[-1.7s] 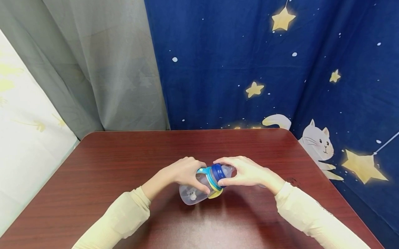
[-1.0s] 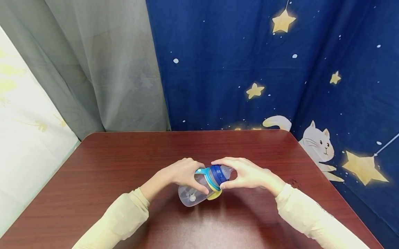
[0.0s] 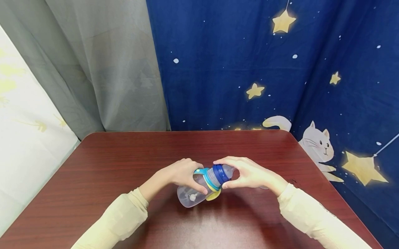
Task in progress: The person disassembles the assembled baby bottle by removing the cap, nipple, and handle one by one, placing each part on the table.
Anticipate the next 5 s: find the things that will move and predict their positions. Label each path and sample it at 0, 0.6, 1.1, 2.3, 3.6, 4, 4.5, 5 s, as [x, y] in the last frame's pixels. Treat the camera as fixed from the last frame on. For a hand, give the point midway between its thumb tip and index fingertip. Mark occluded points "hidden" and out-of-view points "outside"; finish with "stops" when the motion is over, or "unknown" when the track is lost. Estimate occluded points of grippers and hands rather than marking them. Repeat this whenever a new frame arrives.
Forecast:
blue nipple collar with straw: [222, 173] [225, 171] [226, 167] [230, 160] [232, 154] [233, 150] [235, 147] [236, 144]
right hand: [216, 176] [218, 173] [219, 170] [223, 163] [225, 156] [226, 153] [227, 150] [229, 147]

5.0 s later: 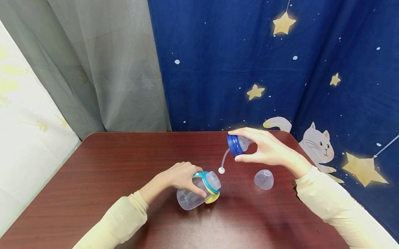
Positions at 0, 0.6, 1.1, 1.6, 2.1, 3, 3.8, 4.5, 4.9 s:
blue nipple collar with straw: [237, 145] [240, 139] [243, 136] [246, 133] [250, 132] [252, 135] [254, 142] [256, 150] [256, 155]
right hand: [230, 148] [233, 143] [236, 139] [239, 135] [243, 134] [245, 135] [247, 144] [249, 151] [249, 156]

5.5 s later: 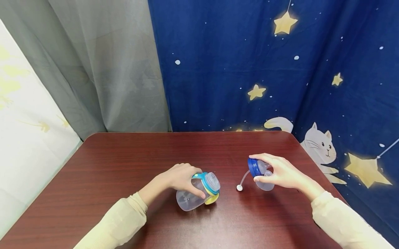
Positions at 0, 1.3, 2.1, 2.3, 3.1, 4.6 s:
blue nipple collar with straw: [256, 167] [264, 189] [261, 195] stops
right hand: [250, 169] [255, 189] [254, 196] [254, 197] [253, 199] [250, 185]

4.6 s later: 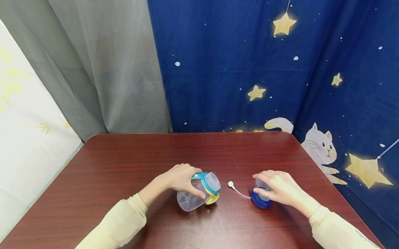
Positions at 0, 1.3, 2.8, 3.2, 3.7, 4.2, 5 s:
turquoise and yellow bottle handle: [210, 185] [209, 182] [210, 180] [211, 179] stops
left hand: [199, 189] [199, 186] [201, 183] [202, 183] stops
right hand: [251, 186] [230, 186] [214, 186] [215, 189] [214, 188] [215, 189] [217, 187]

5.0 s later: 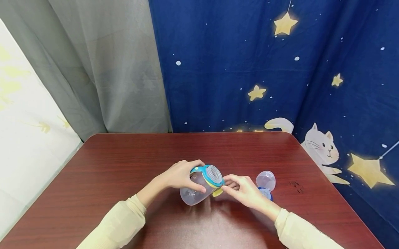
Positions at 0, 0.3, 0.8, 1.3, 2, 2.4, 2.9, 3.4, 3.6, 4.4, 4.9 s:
turquoise and yellow bottle handle: [213, 176] [215, 175] [218, 172] [222, 167] [227, 161] [230, 158] [231, 151] [232, 146] [232, 144] [236, 134] [238, 134]
right hand: [217, 186] [219, 186] [223, 183] [228, 178] [234, 171] [236, 168] [238, 162] [238, 158] [239, 156] [242, 147] [243, 146]

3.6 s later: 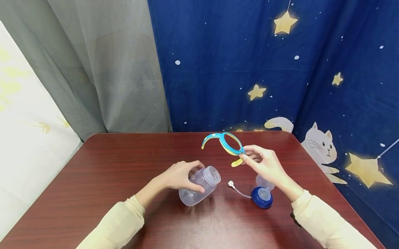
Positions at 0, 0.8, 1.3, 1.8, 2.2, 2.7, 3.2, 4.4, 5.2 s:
turquoise and yellow bottle handle: [231, 144] [235, 134] [237, 133] [236, 133] [236, 134] [235, 136] [236, 140] [237, 145] [238, 147]
right hand: [238, 156] [241, 147] [242, 145] [241, 145] [240, 146] [239, 146] [240, 150] [240, 155] [241, 157]

